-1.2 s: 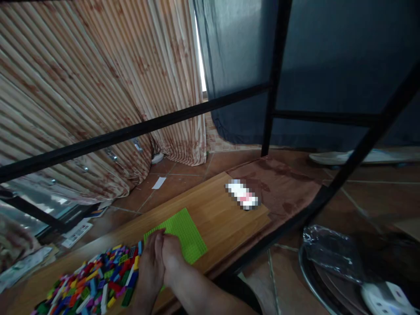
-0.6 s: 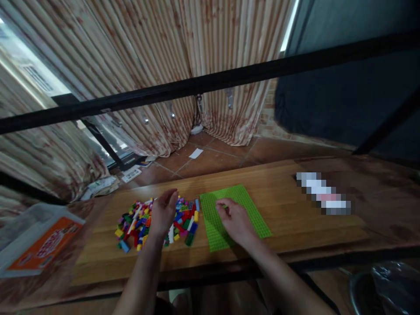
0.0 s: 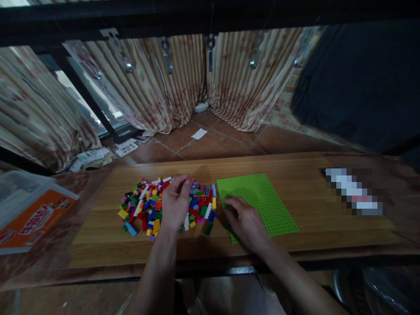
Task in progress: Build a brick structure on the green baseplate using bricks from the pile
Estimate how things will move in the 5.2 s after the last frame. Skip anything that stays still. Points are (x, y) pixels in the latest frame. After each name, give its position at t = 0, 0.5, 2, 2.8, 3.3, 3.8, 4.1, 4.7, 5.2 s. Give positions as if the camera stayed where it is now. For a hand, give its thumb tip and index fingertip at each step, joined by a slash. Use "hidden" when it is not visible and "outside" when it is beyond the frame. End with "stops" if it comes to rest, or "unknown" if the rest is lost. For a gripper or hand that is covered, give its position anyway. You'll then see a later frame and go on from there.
dark blue brick: (211, 216) (211, 216) (210, 203) (254, 186) (253, 189) (246, 194) stops
gray brick: hidden hidden hidden hidden (230, 193) (235, 197) (236, 196) (238, 194) (240, 193)
left hand: (191, 180)/(191, 177) (156, 179)/(156, 177) (175, 185)/(175, 180) (191, 187)/(187, 183) (232, 198)/(230, 190) (230, 200)/(235, 189) (232, 199)/(236, 189) (235, 197)/(238, 190) (237, 196)/(240, 195)
right hand: (228, 211)/(223, 205) (220, 210)/(214, 203) (213, 206)/(208, 204) (250, 188)/(250, 181) (253, 193)/(247, 187) (249, 199)/(242, 190) (249, 198)/(242, 192) (252, 194)/(244, 189) (248, 193)/(242, 191)

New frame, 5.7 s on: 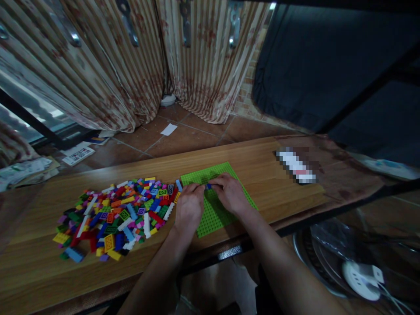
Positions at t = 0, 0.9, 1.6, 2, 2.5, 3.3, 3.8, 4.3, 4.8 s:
left hand: (202, 191)/(206, 189) (203, 189)/(206, 188) (200, 190)/(205, 190) (201, 190)/(205, 191) (199, 196)/(204, 189) (198, 196)/(204, 188) (194, 191)/(200, 184) (199, 191)/(205, 189) (200, 189)/(204, 190)
right hand: (213, 185)/(207, 185) (214, 185)/(208, 185) (212, 186)/(206, 185) (213, 185)/(205, 186) (212, 186)/(207, 190) (214, 185)/(207, 184) (214, 184)/(210, 182) (215, 186)/(209, 183) (206, 183)/(209, 174)

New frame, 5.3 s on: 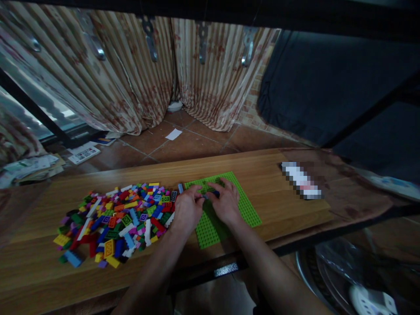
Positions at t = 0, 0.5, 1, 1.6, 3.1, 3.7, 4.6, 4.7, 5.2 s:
left hand: (202, 198)/(203, 188) (202, 198)/(205, 188) (202, 199)/(205, 190) (208, 202)/(212, 191) (204, 207)/(215, 192) (176, 189)/(180, 180) (158, 190)/(162, 182) (160, 190)/(163, 182) (153, 190)/(157, 182)
right hand: (209, 192)/(208, 184) (210, 191)/(210, 182) (220, 193)/(217, 185) (221, 192)/(214, 190) (220, 193)/(214, 188) (219, 197)/(215, 195) (210, 200)/(206, 199) (209, 200)/(205, 196) (183, 214)/(179, 202)

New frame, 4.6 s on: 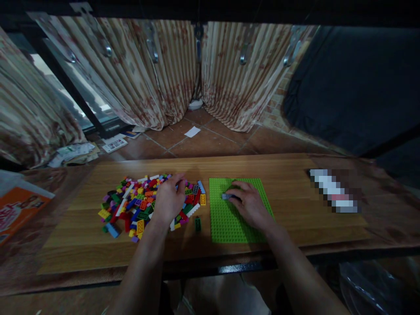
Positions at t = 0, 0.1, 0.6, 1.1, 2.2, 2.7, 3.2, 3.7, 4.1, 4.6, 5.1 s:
yellow brick: (203, 199) (203, 199) (203, 199) (201, 200) (238, 179) (222, 193) (222, 202) stops
left hand: (184, 181)/(186, 175) (185, 182)/(187, 175) (179, 181)/(182, 174) (186, 182)/(189, 176) (207, 191)/(209, 181) (223, 202)/(223, 188) (221, 207)/(224, 197) (221, 208)/(223, 194) (220, 208)/(224, 192) (220, 205)/(224, 191) (221, 199)/(221, 186)
right hand: (230, 198)/(225, 196) (229, 197)/(225, 193) (204, 207)/(200, 195) (202, 204)/(198, 201) (238, 183)/(238, 179) (225, 195)/(224, 192) (239, 188)/(235, 189) (237, 193)/(232, 193) (231, 201)/(227, 202) stops

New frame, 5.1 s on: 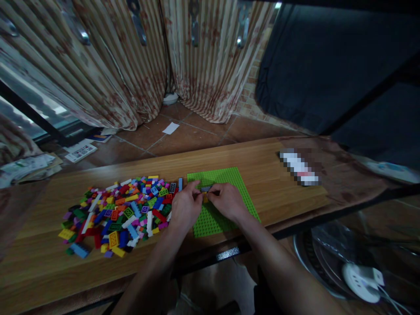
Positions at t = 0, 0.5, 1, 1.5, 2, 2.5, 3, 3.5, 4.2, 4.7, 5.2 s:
thin red brick: (175, 194) (175, 194) (175, 194) (175, 194) (175, 194) (175, 194) (175, 194) (176, 195) (200, 192) (215, 191) (212, 191)
left hand: (200, 195)/(200, 181) (199, 195)/(200, 182) (200, 195)/(202, 184) (205, 198)/(204, 186) (221, 212)/(208, 191) (223, 217)/(207, 191) (213, 208)/(201, 190) (175, 201)/(173, 198) (196, 196)/(197, 196) (199, 196)/(203, 187) (202, 200)/(206, 189)
right hand: (210, 194)/(206, 196) (210, 193)/(206, 197) (209, 194)/(207, 198) (225, 177)/(224, 185) (223, 178)/(222, 187) (220, 186)/(215, 183) (218, 190)/(211, 186) (216, 184)/(211, 182) (207, 188)/(204, 189) (220, 191)/(215, 192) (216, 191)/(213, 191)

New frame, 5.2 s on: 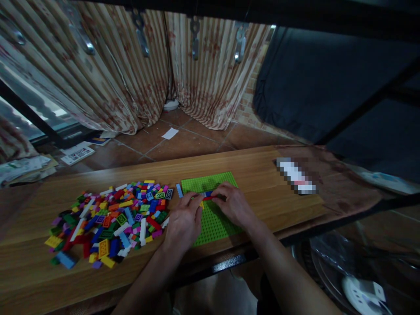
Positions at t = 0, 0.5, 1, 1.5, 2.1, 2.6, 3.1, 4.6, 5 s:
thin white brick: (165, 223) (165, 223) (165, 223) (165, 223) (165, 223) (167, 224) (174, 210) (211, 203) (208, 202)
left hand: (199, 207)/(204, 197) (198, 211)/(205, 199) (199, 212)/(205, 199) (200, 211)/(206, 200) (156, 186)/(156, 180) (154, 186)/(155, 182) (161, 188)/(163, 184) (198, 207)/(202, 201) (198, 207)/(202, 202)
right hand: (214, 198)/(210, 198) (216, 194)/(214, 194) (215, 195)/(214, 194) (217, 191)/(216, 194) (212, 187)/(211, 192) (177, 222)/(171, 222) (182, 211)/(177, 214) (215, 206)/(212, 204) (214, 203)/(211, 207)

